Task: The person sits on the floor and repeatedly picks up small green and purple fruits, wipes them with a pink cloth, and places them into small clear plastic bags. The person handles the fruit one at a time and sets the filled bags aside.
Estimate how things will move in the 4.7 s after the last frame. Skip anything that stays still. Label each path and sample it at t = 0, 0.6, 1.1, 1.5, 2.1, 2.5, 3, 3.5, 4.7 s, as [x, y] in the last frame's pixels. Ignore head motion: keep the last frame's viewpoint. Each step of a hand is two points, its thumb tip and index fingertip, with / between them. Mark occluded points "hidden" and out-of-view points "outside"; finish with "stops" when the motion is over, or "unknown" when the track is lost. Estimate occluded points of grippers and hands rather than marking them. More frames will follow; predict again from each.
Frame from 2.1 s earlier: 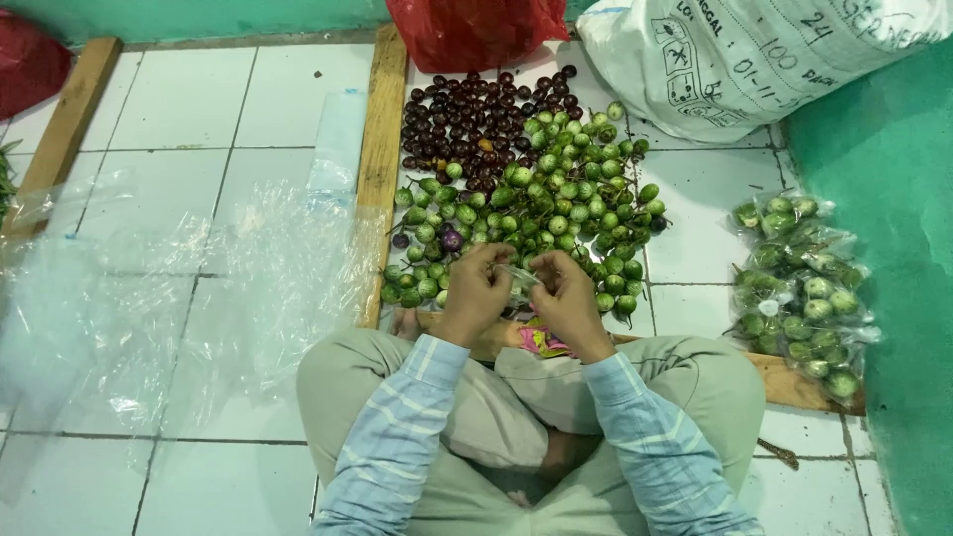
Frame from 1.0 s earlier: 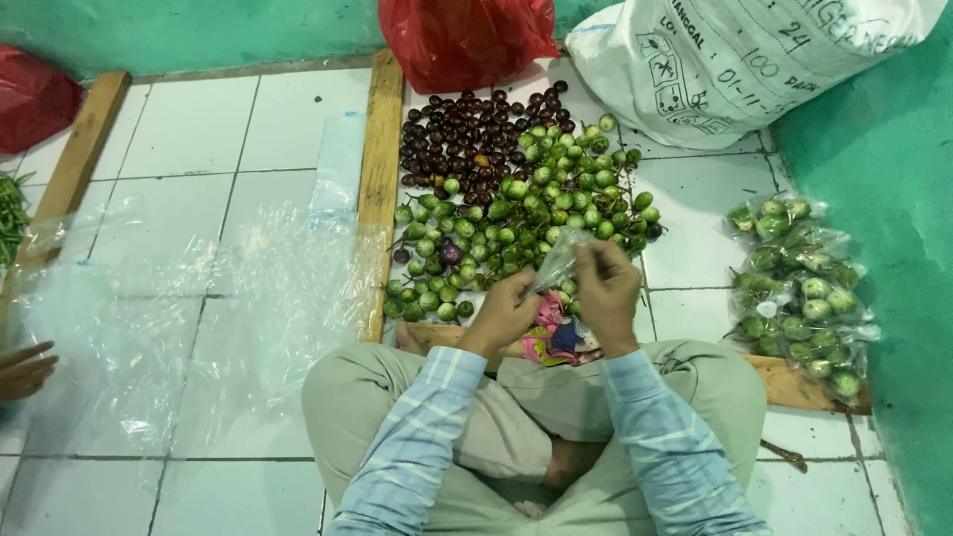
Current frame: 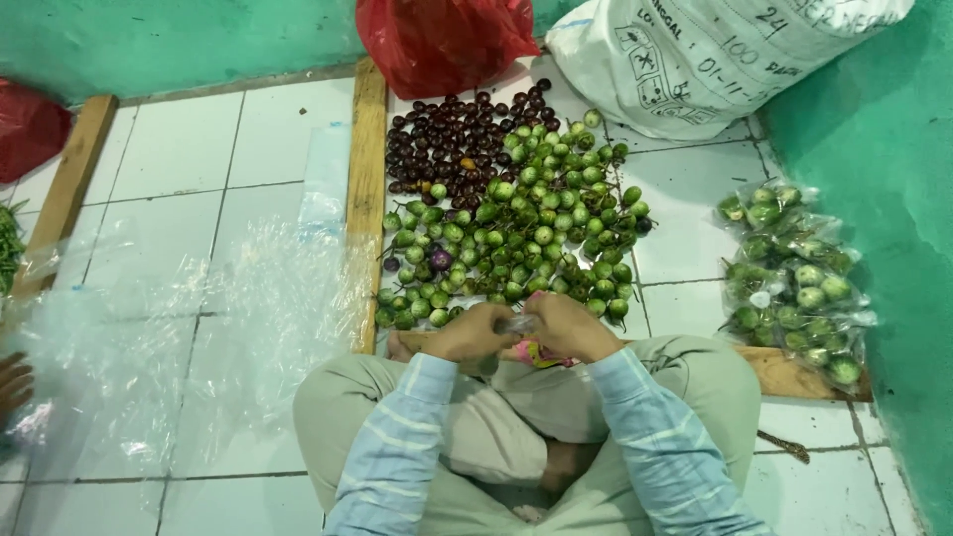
small clear plastic bag of green fruits: [514, 326] [482, 332] [505, 296] [513, 317] [506, 299] [506, 297] [505, 292] [496, 304] [660, 271]
left hand: [518, 336]/[519, 328] [507, 302]/[513, 323] [497, 279]/[508, 271] [524, 313]/[530, 309] [503, 285]/[504, 288] [498, 285]/[507, 287] [505, 273]/[510, 279] [492, 273]/[492, 296] [652, 285]/[642, 259]
right hand: [537, 319]/[521, 312] [525, 289]/[529, 316] [527, 297]/[508, 297] [529, 300]/[515, 301] [500, 306]/[498, 274] [511, 295]/[498, 275] [516, 278]/[510, 276] [496, 298]/[495, 293] [651, 280]/[676, 257]

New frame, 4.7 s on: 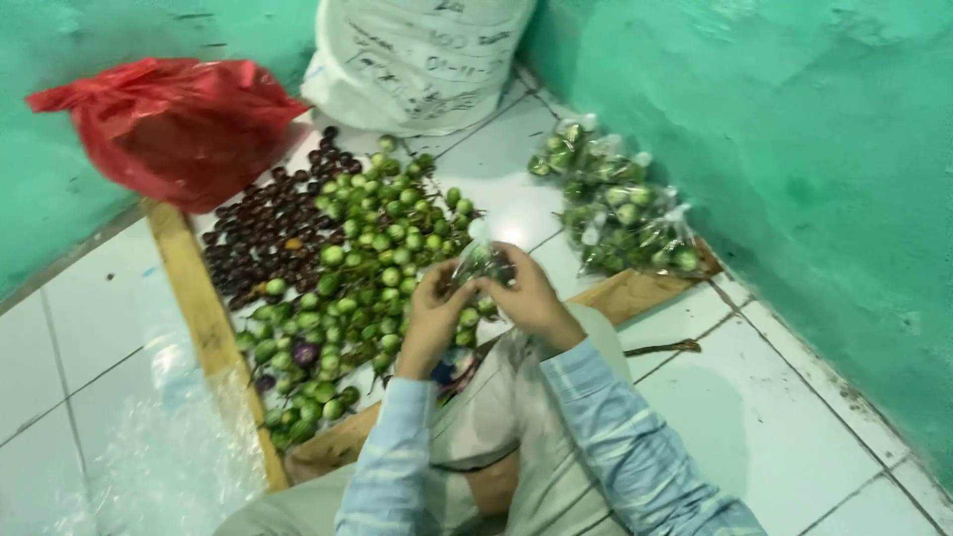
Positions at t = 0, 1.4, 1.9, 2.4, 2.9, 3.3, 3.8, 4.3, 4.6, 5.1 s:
small clear plastic bag of green fruits: [482, 264] [649, 208] stops
pink cloth with yellow trim: [451, 371] [451, 371] [418, 362] [411, 369] [398, 357] [388, 326] [411, 308] [421, 291] [401, 282] [357, 331]
small round green fruit: hidden hidden hidden hidden hidden hidden hidden [323, 268] [351, 280] hidden
left hand: [477, 283]/[463, 261] [537, 274]/[535, 258] [394, 385]/[391, 375] [343, 369]/[346, 383] [362, 363]/[362, 357] [377, 340]/[384, 335] [363, 318]/[370, 313] [346, 280]/[337, 268] [358, 277]/[348, 277] [364, 328]/[371, 326]
right hand: [474, 278]/[492, 242] [536, 240]/[550, 211] [423, 364]/[416, 340] [412, 368]/[402, 349] [400, 348]/[396, 335] [399, 312]/[398, 279] [398, 309]/[409, 293] [411, 298]/[416, 279] [385, 270]/[403, 243] [347, 330]/[356, 327]

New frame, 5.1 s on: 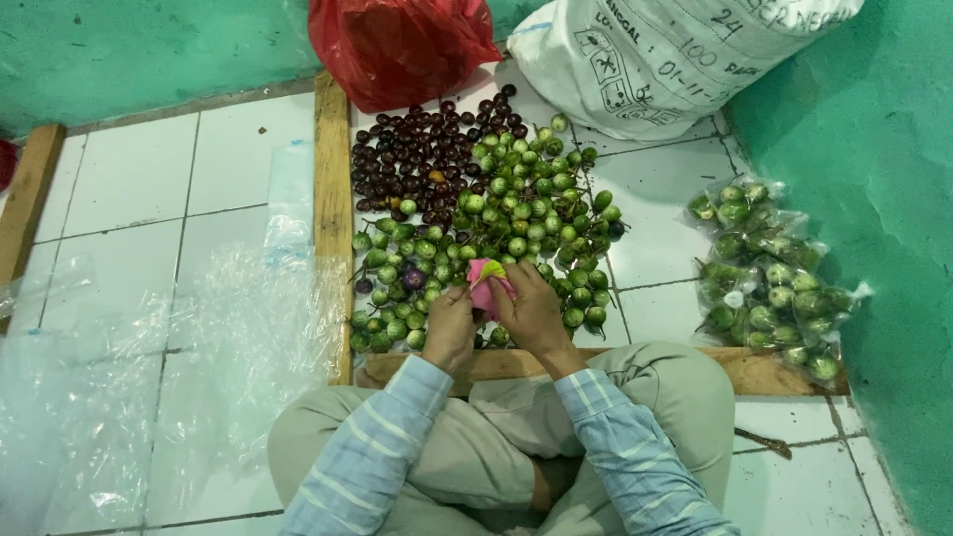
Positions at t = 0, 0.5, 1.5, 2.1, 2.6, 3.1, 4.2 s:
left hand: [483, 285]/[487, 287] [484, 273]/[494, 279] [485, 275]/[496, 283] [485, 271]/[496, 276] [505, 284]/[502, 281] [502, 303]/[489, 260] [500, 284]/[503, 279]
right hand: [490, 281]/[494, 282] [500, 260]/[486, 289] [494, 294]/[501, 264] [497, 292]/[495, 290] [515, 276]/[510, 288] [502, 284]/[499, 283] [493, 284]/[487, 272]

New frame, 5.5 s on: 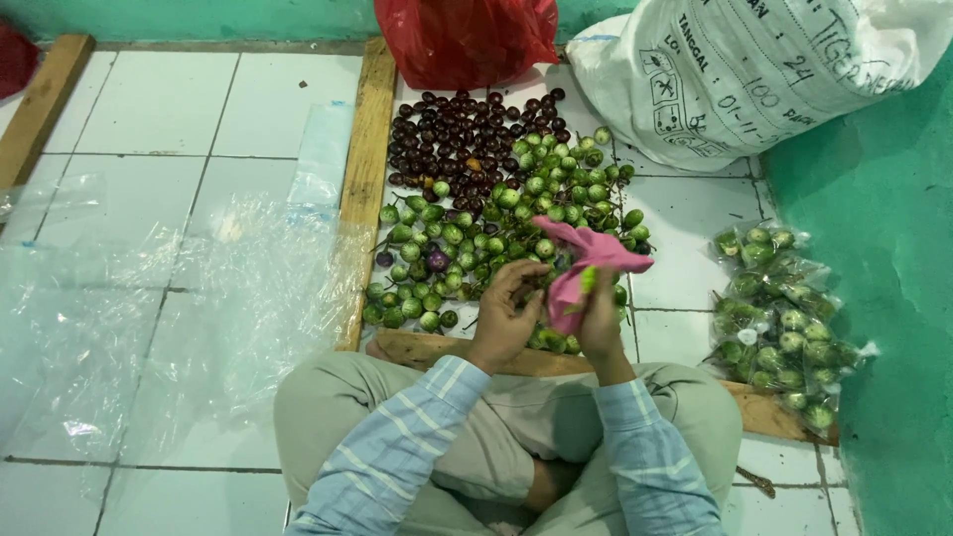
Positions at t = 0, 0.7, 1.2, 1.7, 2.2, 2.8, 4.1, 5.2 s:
pink cloth with yellow trim: [582, 268] [565, 284] [589, 268] [557, 285] [544, 293] [587, 285] [536, 293] [603, 283]
small round green fruit: [539, 286] [539, 285] [540, 284] hidden hidden [526, 292] [502, 302] hidden
left hand: [539, 293]/[547, 266] [542, 297]/[549, 273] [538, 278]/[538, 261] [540, 285]/[541, 278] [526, 271]/[535, 285] [524, 277]/[536, 278] [492, 288]/[487, 290] [480, 350]/[464, 354]
right hand: [615, 245]/[549, 283] [572, 266]/[558, 303] [577, 267]/[561, 274] [557, 270]/[546, 278] [520, 304]/[531, 275] [607, 249]/[590, 260] [543, 283]/[546, 292] [600, 275]/[613, 271]

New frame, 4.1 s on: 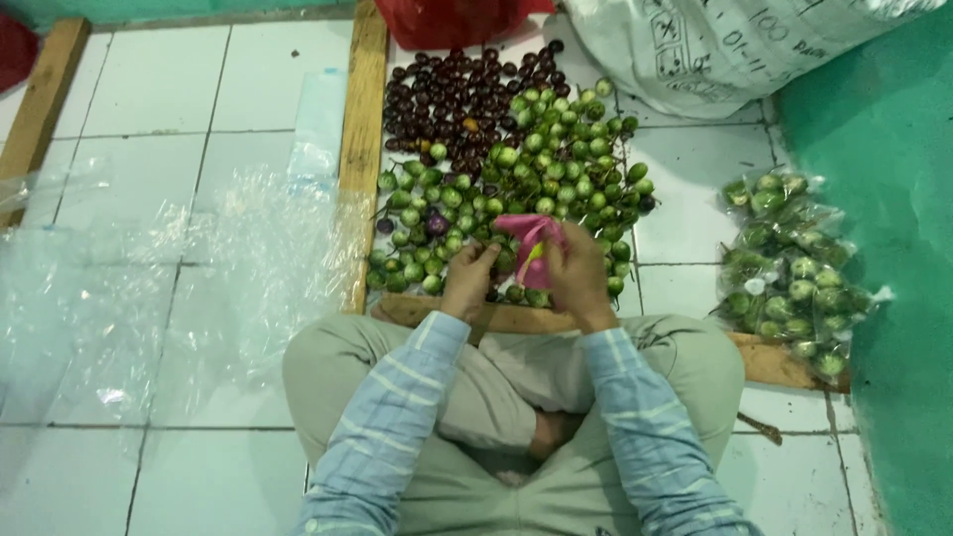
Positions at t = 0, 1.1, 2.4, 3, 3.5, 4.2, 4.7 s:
pink cloth with yellow trim: [535, 247] [604, 235] [524, 236] [549, 241] [527, 252] [517, 262] [566, 238]
small round green fruit: [503, 261] hidden [490, 315] stops
small round green fruit: hidden hidden [509, 236] [518, 241] hidden hidden [520, 259]
left hand: [493, 248]/[490, 251] [484, 309]/[468, 314] [520, 250]/[518, 225] [511, 239]/[517, 228] [516, 253]/[517, 243] [512, 247]/[518, 253] [528, 260]/[521, 239]
right hand: [541, 237]/[545, 246] [600, 227]/[615, 223] [537, 245]/[524, 218] [564, 220]/[557, 218] [527, 240]/[530, 266] [512, 256]/[513, 247] [592, 217]/[583, 235]

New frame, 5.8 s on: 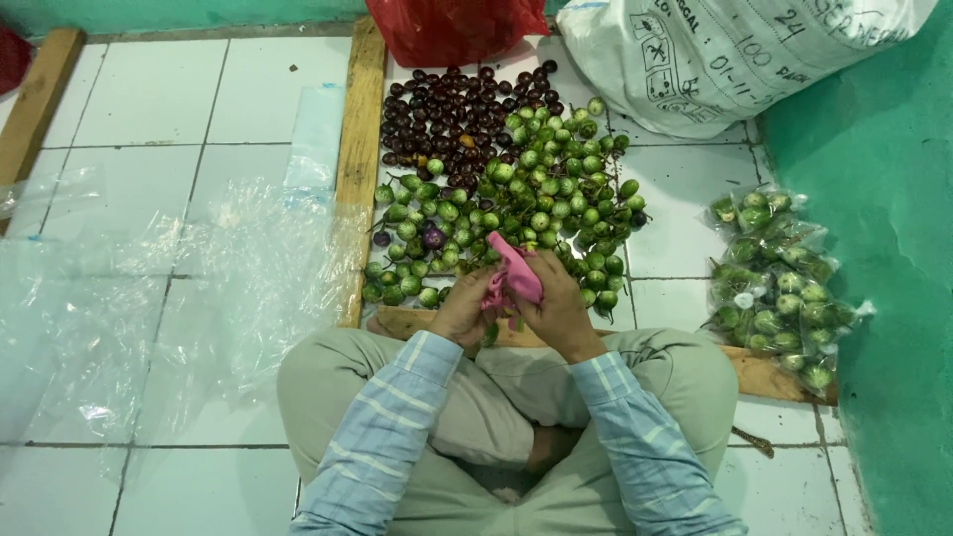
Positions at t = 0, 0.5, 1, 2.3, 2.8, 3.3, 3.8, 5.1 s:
pink cloth with yellow trim: [512, 277] [548, 268] [519, 272] [536, 268] [543, 264] [561, 258] [568, 256] [637, 228]
small round green fruit: hidden [514, 272] hidden [500, 271] [513, 268] hidden hidden [512, 338]
left hand: [511, 267]/[510, 279] [503, 263]/[515, 254] [510, 268]/[511, 258] [487, 259]/[498, 257] [512, 276]/[518, 283] [527, 322]/[517, 316] [524, 325]/[509, 323] [550, 236]/[541, 226]
right hand: [509, 284]/[517, 266] [522, 272]/[539, 238] [510, 276]/[509, 266] [514, 289]/[523, 251] [541, 257]/[541, 265] [566, 249]/[565, 266] [572, 246]/[569, 269] [673, 216]/[653, 224]

